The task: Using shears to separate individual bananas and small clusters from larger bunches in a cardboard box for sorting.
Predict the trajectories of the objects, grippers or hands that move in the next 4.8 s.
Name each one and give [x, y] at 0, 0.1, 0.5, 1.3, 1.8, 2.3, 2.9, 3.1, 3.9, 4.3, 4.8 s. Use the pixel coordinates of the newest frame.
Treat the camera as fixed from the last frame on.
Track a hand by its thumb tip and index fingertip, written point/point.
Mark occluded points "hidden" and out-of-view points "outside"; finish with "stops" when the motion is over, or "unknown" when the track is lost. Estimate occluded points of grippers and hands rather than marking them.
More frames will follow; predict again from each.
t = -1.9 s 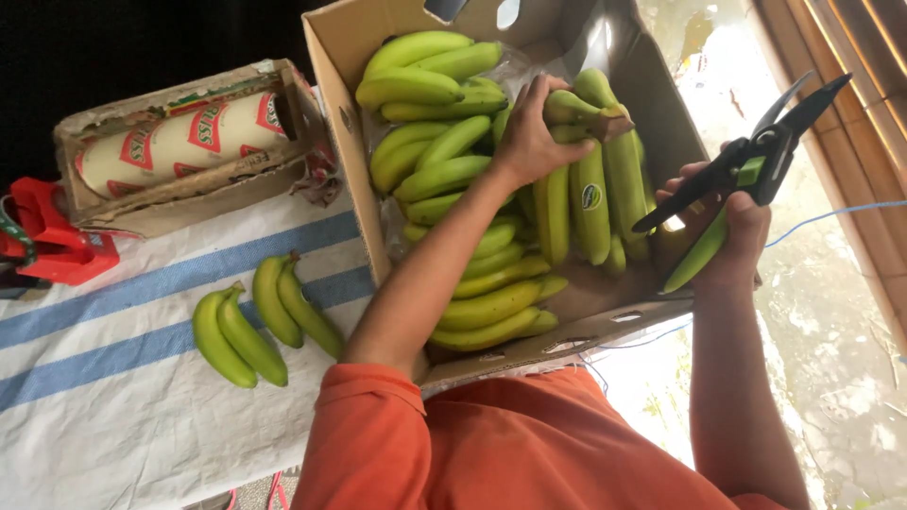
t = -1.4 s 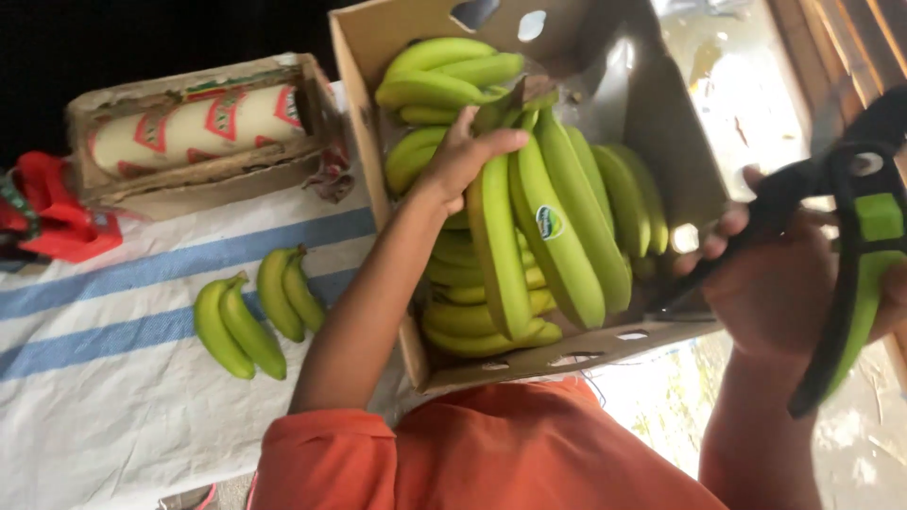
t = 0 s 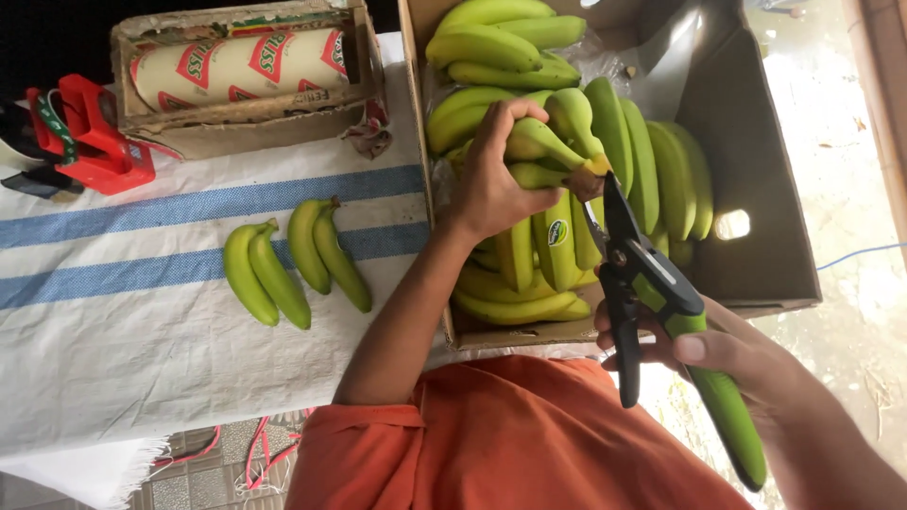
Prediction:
green and black pruning shears: [646, 290] [642, 291] [642, 296] [641, 298] [642, 297] [646, 289] [654, 293] [663, 281] [632, 274] [650, 256] [650, 284]
green banana bunch with sticker: [556, 191] [556, 195] [556, 197] [555, 197] [556, 196] [557, 194] [563, 193] [565, 192] [575, 186] [544, 182] [518, 199]
left hand: [562, 184]/[542, 121] [561, 187]/[541, 124] [565, 188]/[544, 126] [568, 187]/[547, 125] [569, 186]/[547, 124] [567, 192]/[546, 131] [569, 197]/[557, 123] [572, 184]/[560, 118] [545, 141]/[515, 99] [525, 144]/[509, 96] [493, 162]/[478, 128]
right hand: [675, 346]/[606, 294] [662, 350]/[602, 301] [659, 361]/[602, 305] [667, 363]/[601, 299] [670, 360]/[603, 294] [673, 345]/[602, 283] [666, 340]/[611, 293] [691, 335]/[617, 274] [662, 325]/[595, 283] [682, 307]/[594, 291] [687, 337]/[590, 326]

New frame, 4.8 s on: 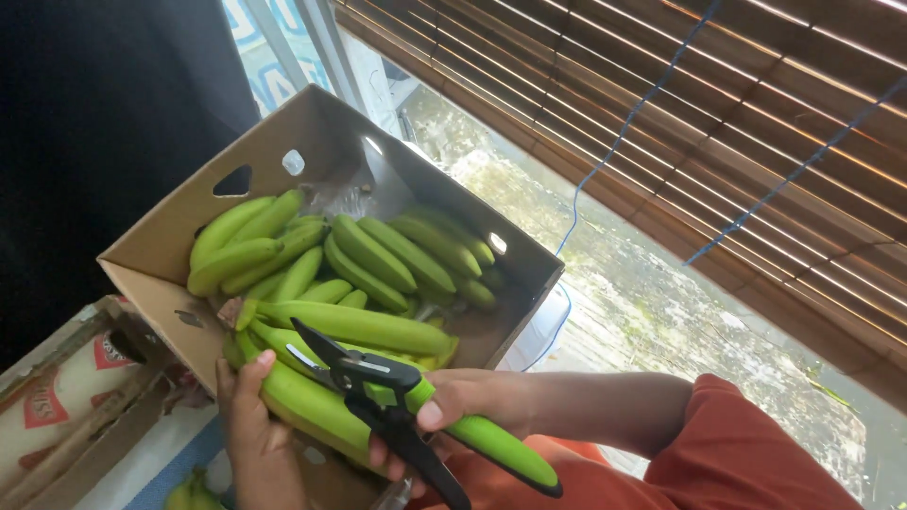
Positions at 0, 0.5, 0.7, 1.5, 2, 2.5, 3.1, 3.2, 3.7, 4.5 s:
green and black pruning shears: [383, 397] [394, 410] [392, 419] [399, 392] [398, 421] [387, 397] [421, 377] [421, 375] [408, 386] [440, 354]
green banana bunch with sticker: [319, 361] [331, 378] [318, 385] [346, 388] [344, 367] [377, 392] [389, 408] [382, 412] [366, 430] [347, 381]
left hand: [268, 359]/[245, 339] [281, 371]/[257, 355] [280, 374]/[256, 356] [304, 361]/[282, 352] [277, 370]/[301, 339] [314, 368]/[315, 357] [336, 377]/[306, 347] [345, 379]/[303, 340] [328, 370]/[301, 366] [348, 327]/[326, 295]
right hand: [420, 423]/[375, 458] [432, 435]/[386, 468] [430, 443]/[383, 464] [429, 389]/[384, 428] [461, 439]/[366, 440] [425, 407]/[379, 410] [448, 389]/[423, 392] [449, 389]/[428, 390] [441, 414]/[405, 398] [471, 408]/[426, 360]

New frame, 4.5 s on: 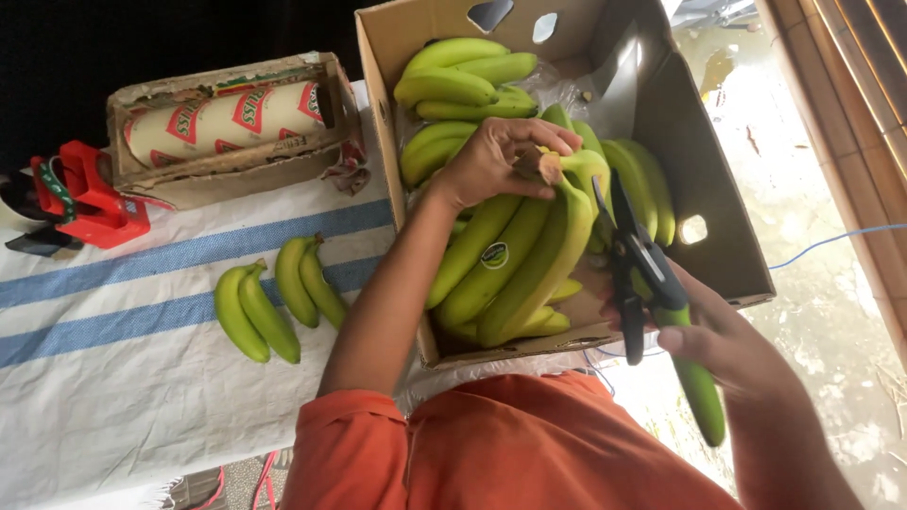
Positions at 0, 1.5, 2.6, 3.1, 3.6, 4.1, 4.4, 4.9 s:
green and black pruning shears: [645, 276] [719, 276] [557, 223] [533, 207] [535, 186] [539, 183] [545, 191] [558, 205]
green banana bunch with sticker: [522, 244] [593, 254] [494, 214] [490, 216] [490, 213] [491, 211] [493, 211] [499, 213]
left hand: [554, 198]/[565, 155] [615, 243]/[631, 187] [486, 166]/[462, 137] [485, 165]/[462, 140] [479, 160]/[461, 138] [481, 161]/[464, 137] [483, 162]/[466, 138] [492, 162]/[469, 141]
right hand: [655, 341]/[611, 274] [754, 325]/[682, 261] [588, 260]/[533, 239] [555, 232]/[516, 224] [556, 200]/[512, 191] [560, 198]/[518, 197] [564, 211]/[536, 211] [579, 231]/[539, 221]

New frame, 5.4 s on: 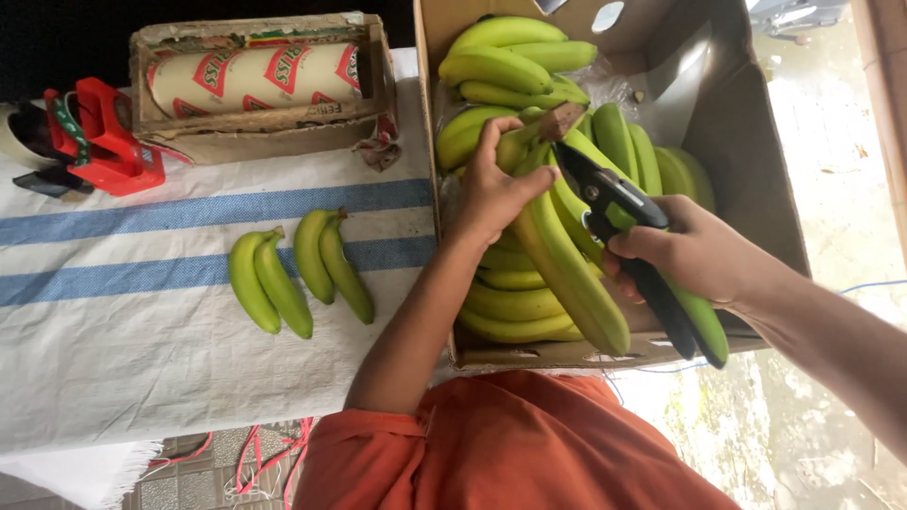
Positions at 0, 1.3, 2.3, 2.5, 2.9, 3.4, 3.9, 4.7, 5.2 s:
green and black pruning shears: [621, 217] [641, 275] [645, 274] [655, 274] [664, 270] [673, 277] [674, 275] [694, 195] [750, 204]
green banana bunch with sticker: [557, 220] [550, 240] [548, 237] [551, 237] [554, 238] [557, 239] [557, 236] [581, 199] [611, 211]
left hand: [555, 173]/[526, 143] [559, 200]/[540, 159] [560, 201]/[539, 160] [564, 199]/[547, 159] [569, 201]/[551, 158] [569, 204]/[553, 161] [561, 194]/[542, 154] [555, 185]/[567, 146] [563, 185]/[614, 112]
right hand: [613, 247]/[612, 259] [654, 309]/[612, 287] [661, 308]/[613, 278] [671, 304]/[621, 293] [686, 293]/[632, 286] [685, 304]/[651, 299] [690, 318]/[687, 296] [711, 229]/[649, 167] [786, 226]/[702, 174]

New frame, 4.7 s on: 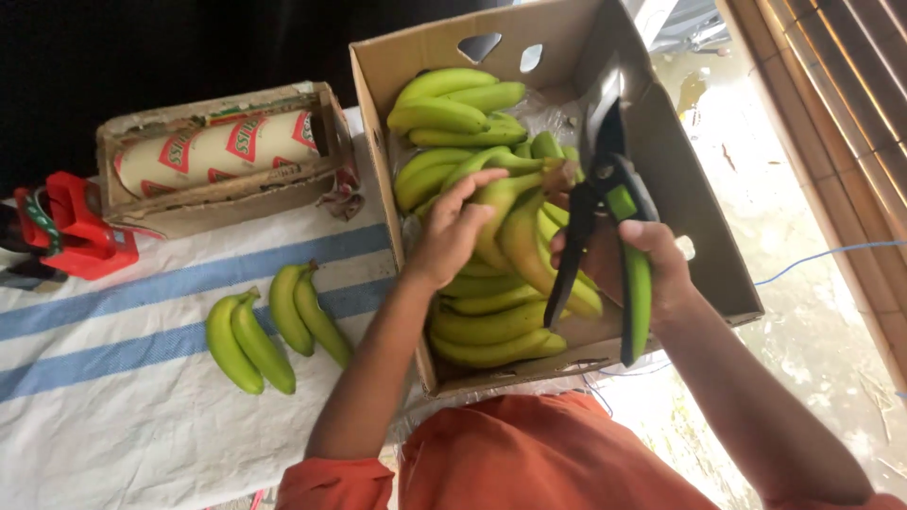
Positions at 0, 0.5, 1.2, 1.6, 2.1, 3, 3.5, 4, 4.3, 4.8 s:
green and black pruning shears: [609, 203] [659, 203] [734, 184] [744, 164] [567, 275] [569, 291] [614, 316] [561, 196] [574, 178] [570, 286]
green banana bunch with sticker: [524, 220] [552, 227] [581, 244] [512, 189] [456, 162] [452, 176] [452, 174] [460, 170] [454, 169] [452, 175]
left hand: [496, 211]/[501, 175] [507, 210]/[536, 140] [559, 256]/[579, 237] [511, 222]/[511, 173] [506, 210]/[466, 187] [514, 237]/[486, 211] [494, 220]/[464, 197] [494, 219]/[458, 181] [497, 225]/[464, 188] [505, 242]/[477, 216]
right hand: [627, 230]/[569, 184] [690, 218]/[616, 183] [794, 209]/[671, 186] [747, 157]/[707, 193] [572, 307]/[536, 266] [574, 314]/[546, 305] [606, 339]/[571, 288] [540, 234]/[584, 171] [551, 212]/[573, 181] [588, 302]/[533, 292]

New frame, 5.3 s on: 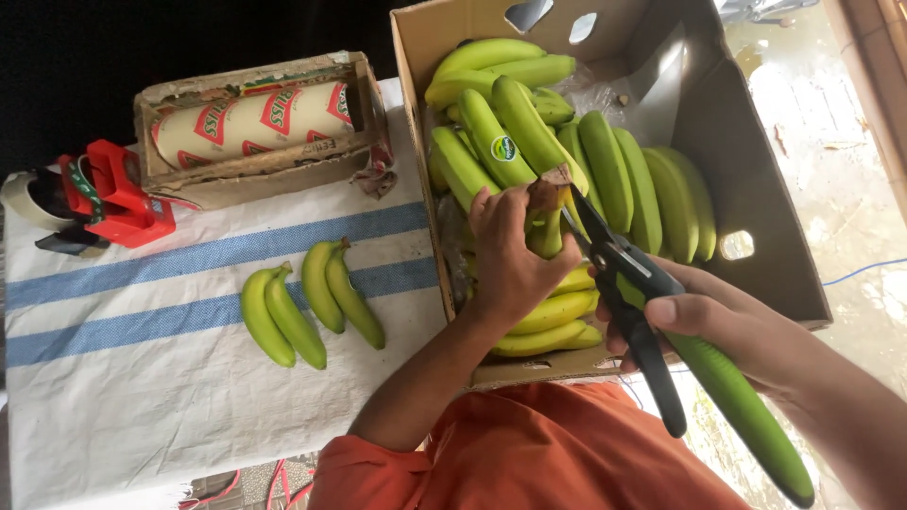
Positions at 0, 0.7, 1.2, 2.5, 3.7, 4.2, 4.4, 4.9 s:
green and black pruning shears: [633, 288] [639, 282] [660, 274] [690, 283] [631, 187] [586, 220] stops
left hand: [564, 235]/[537, 204] [576, 238]/[548, 196] [579, 245]/[560, 202] [581, 246]/[563, 204] [534, 205]/[506, 155] [534, 201]/[506, 153] [537, 200]/[503, 148] [524, 212]/[502, 168]
right hand: [646, 309]/[593, 295] [660, 282]/[600, 276] [673, 272]/[605, 285] [661, 307]/[639, 336] [604, 228]/[645, 158] [572, 188]/[601, 112] [521, 196]/[524, 146] [522, 180]/[542, 156]

